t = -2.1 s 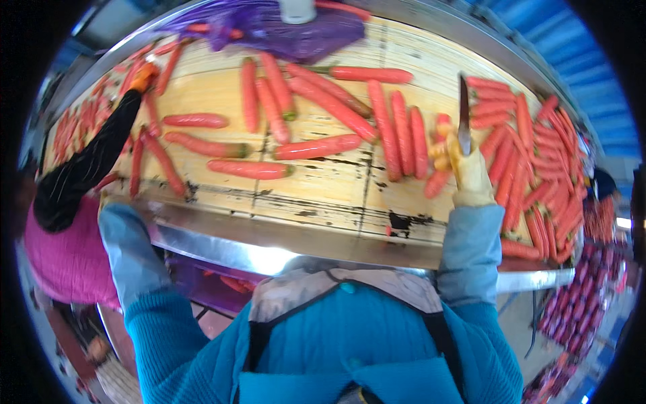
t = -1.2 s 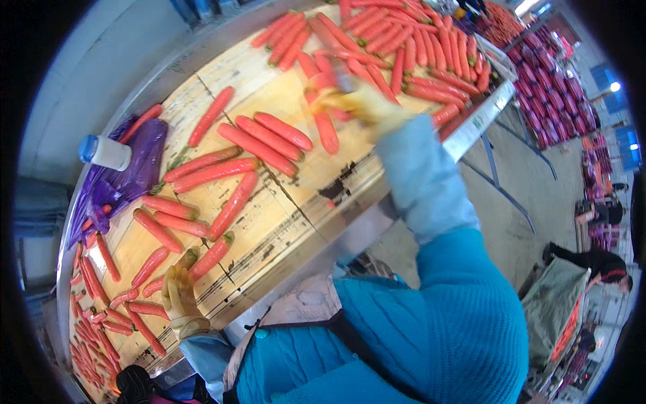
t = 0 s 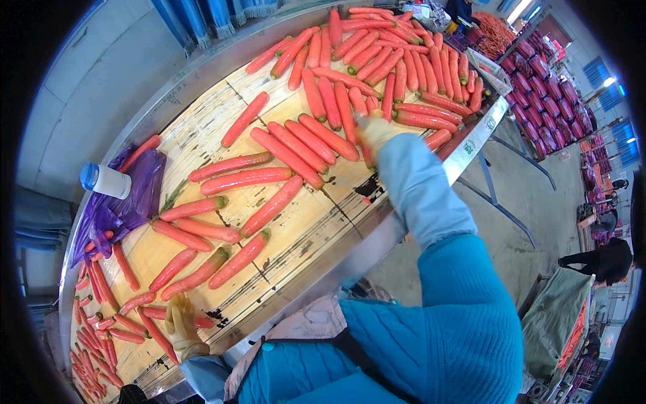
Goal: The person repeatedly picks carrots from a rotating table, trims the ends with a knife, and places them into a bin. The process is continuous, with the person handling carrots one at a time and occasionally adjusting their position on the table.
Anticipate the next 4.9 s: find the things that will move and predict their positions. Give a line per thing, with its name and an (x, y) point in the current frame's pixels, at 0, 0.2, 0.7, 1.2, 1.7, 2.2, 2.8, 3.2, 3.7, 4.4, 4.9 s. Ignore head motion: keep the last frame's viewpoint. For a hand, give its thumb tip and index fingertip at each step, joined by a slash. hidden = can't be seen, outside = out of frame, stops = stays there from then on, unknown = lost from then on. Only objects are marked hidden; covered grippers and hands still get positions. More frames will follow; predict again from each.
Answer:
knife: (359, 119) (285, 184) (347, 121) (351, 122) (294, 164) (276, 135) (176, 294) (220, 230) (202, 366) (198, 365) (195, 364)
carrot with green stub: hidden hidden hidden hidden hidden (189, 306) (186, 327) (175, 366) (172, 391) (165, 398) (162, 394)
long glossy carrot: hidden hidden hidden hidden hidden hidden (183, 313) (165, 351) (161, 381) (154, 389) (151, 384)
left hand: (171, 308)/(173, 295) (170, 316)/(172, 304) (169, 315)/(171, 302) (219, 274)/(230, 260) (210, 271)/(222, 250) (173, 290)/(182, 274) (167, 313)/(178, 290) (148, 356)/(152, 336) (153, 389)/(148, 377) (146, 397)/(143, 382) (142, 389)/(139, 378)
right hand: (367, 123)/(367, 119) (297, 175)/(294, 168) (349, 132)/(350, 124) (350, 139)/(356, 126) (281, 191)/(289, 172) (291, 147)/(301, 131) (192, 305)/(184, 287) (227, 236)/(223, 216) (209, 358)/(197, 353) (229, 262)/(215, 254) (205, 361)/(190, 353)

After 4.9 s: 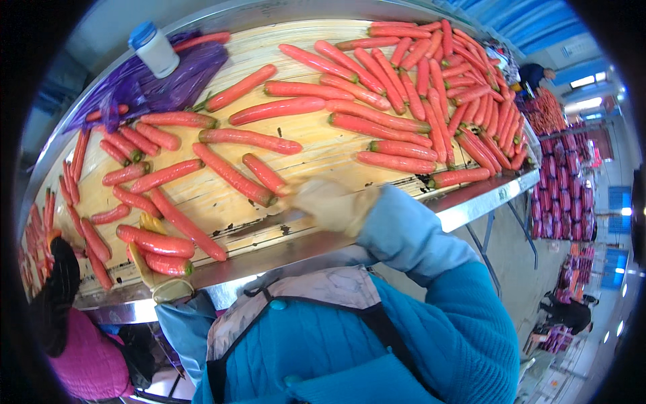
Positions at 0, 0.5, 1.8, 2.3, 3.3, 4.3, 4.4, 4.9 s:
knife: (283, 217) (400, 119) (415, 81) (361, 133) (270, 115) (111, 153) (118, 152) (80, 195)
carrot with green stub: (166, 264) (158, 265) (109, 283) (108, 285) (97, 292) (69, 323) (69, 334) hidden
long glossy carrot: (156, 241) (148, 242) (102, 263) (100, 266) (89, 273) (78, 338) (80, 347) hidden
left hand: (131, 248)/(142, 223) (120, 245)/(133, 221) (72, 258)/(70, 224) (80, 253)/(78, 230) (72, 275)/(79, 252) (62, 346)/(56, 312) (67, 361)/(60, 325) outside
right hand: (306, 215)/(287, 199) (393, 130)/(390, 124) (396, 96)/(393, 89) (369, 137)/(363, 115) (249, 127)/(260, 109) (108, 187)/(119, 173) (119, 190)/(129, 173) (90, 221)/(94, 212)

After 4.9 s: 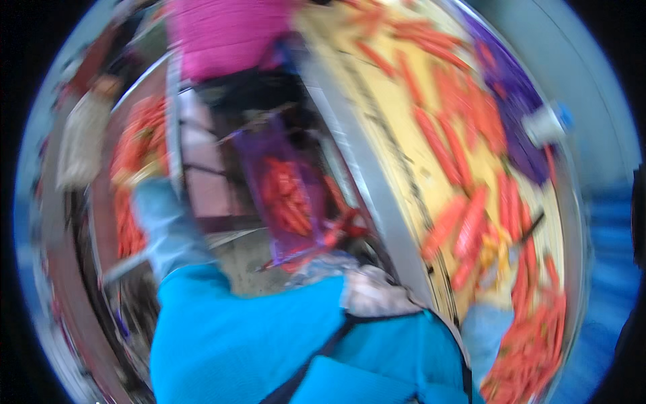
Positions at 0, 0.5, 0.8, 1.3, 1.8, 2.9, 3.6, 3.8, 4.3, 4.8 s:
knife: (525, 237) (519, 232) (467, 176) (471, 135) (447, 159) (439, 119) (403, 120) (438, 109) (380, 82) (372, 67)
thick carrot: (444, 228) (444, 228) (460, 209) (473, 139) (384, 58) hidden hidden hidden hidden hidden
plump carrot: (471, 222) (471, 222) (483, 186) (480, 128) (318, 61) hidden hidden hidden hidden hidden
left hand: (143, 143)/(160, 132) (317, 69)/(342, 71) (464, 186)/(455, 200) (461, 101)/(474, 122) (353, 36)/(371, 30) (164, 51)/(176, 45) (351, 29)/(348, 24) (371, 61)/(372, 53) (365, 3)/(367, 0) (370, 11)/outside
right hand: (507, 245)/(503, 232) (502, 236)/(501, 228) (465, 195)/(474, 195) (463, 157)/(475, 149) (437, 176)/(436, 161) (436, 128)/(444, 120) (401, 131)/(409, 122) (425, 118)/(431, 116) (377, 88)/(387, 86) (368, 82)/(372, 82)

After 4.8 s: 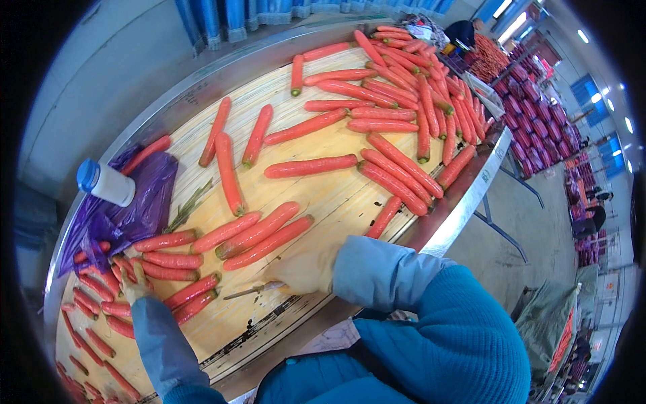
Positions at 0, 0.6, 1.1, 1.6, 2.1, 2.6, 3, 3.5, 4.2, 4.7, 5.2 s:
knife: (257, 289) (206, 284) (219, 281) (293, 193) (340, 145) (329, 147) (305, 167) (288, 175) (209, 336) (196, 261) (314, 161)
carrot with leafy stem: hidden hidden (177, 326) (177, 326) (177, 326) (178, 297) (214, 288) (292, 280) stops
stout carrot: hidden hidden hidden hidden (133, 270) (133, 270) (133, 270) (143, 279) (155, 324) (136, 361) (147, 351)
long thin carrot: hidden hidden hidden hidden hidden hidden (139, 278) (186, 272) (186, 272) (204, 208) (260, 109)
left hand: (138, 269)/(121, 268) (206, 242)/(201, 224) (197, 259)/(200, 251) (200, 310)/(203, 295) (145, 314)/(137, 308) (130, 293)/(119, 297) (169, 271)/(152, 268) (139, 282)/(129, 265) (158, 317)/(154, 307) (105, 342)/(109, 322) (97, 325)/(108, 294)
right hand: (281, 293)/(274, 286) (241, 292)/(230, 277) (253, 289)/(238, 274) (293, 298)/(295, 295) (338, 162)/(339, 164) (329, 166)/(326, 160) (308, 185)/(305, 176) (293, 200)/(290, 189) (230, 339)/(218, 333) (211, 284)/(215, 279) (333, 173)/(338, 161)

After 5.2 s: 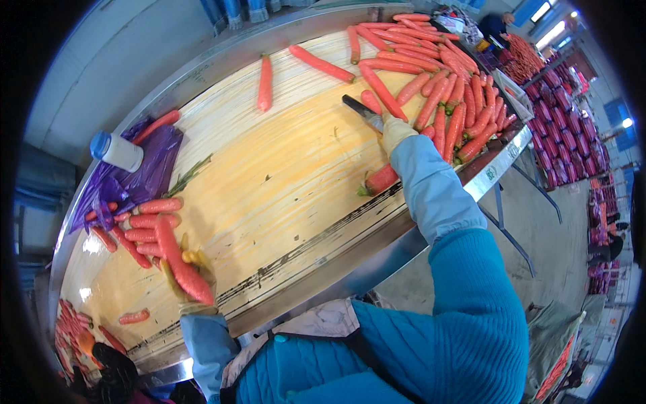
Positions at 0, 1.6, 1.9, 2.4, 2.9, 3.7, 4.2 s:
knife: (365, 113) (175, 356) (213, 329) (199, 223) (370, 168) (319, 252) (299, 243)
stout carrot: (182, 263) outside outside hidden hidden hidden hidden
thick blunt carrot: hidden hidden hidden (149, 208) (149, 208) (156, 150) (145, 229)
left hand: (128, 238)/(148, 209) outside outside outside (137, 304)/(107, 282) (165, 179)/(145, 156) (132, 250)/(136, 222)
right hand: (382, 124)/(386, 116) (203, 372)/(197, 362) (224, 337)/(211, 326) (218, 203)/(201, 201) (371, 184)/(371, 162) (341, 278)/(332, 238) (327, 270)/(322, 233)

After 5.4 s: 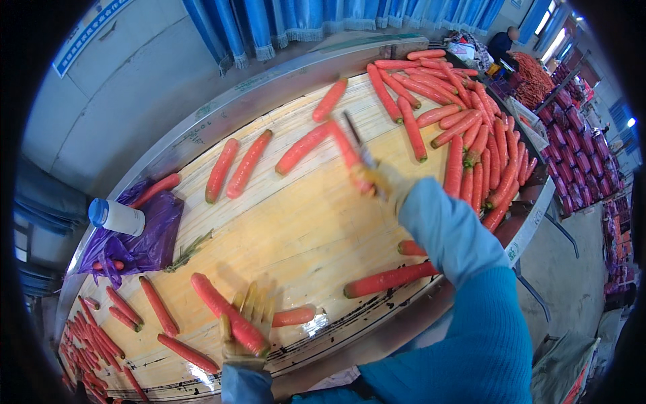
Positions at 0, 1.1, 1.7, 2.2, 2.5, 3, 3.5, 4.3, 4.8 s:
knife: (360, 144) (416, 100) (403, 101) (374, 101) (330, 201) (408, 97) (393, 148) outside (216, 383)
thick blunt carrot: (230, 313) (247, 294) (247, 294) (247, 295) (262, 261) (258, 287) (267, 283) outside hidden
carrot with dark top: (348, 157) (275, 286) (274, 286) (274, 286) (292, 251) (268, 243) (272, 256) outside hidden
long carrot: hidden hidden hidden (399, 106) (309, 192) (264, 267) (270, 267) outside hidden
left hand: (216, 316)/(235, 294) (237, 299)/(255, 278) unknown
right hand: (353, 169)/(353, 170) (421, 89)/(424, 81) (413, 84)/(412, 75) (361, 115)/(368, 113) (322, 218)/(319, 210) (396, 114)/(406, 105) (403, 181)/(379, 176) outside/(202, 403) (238, 398)/(228, 379)

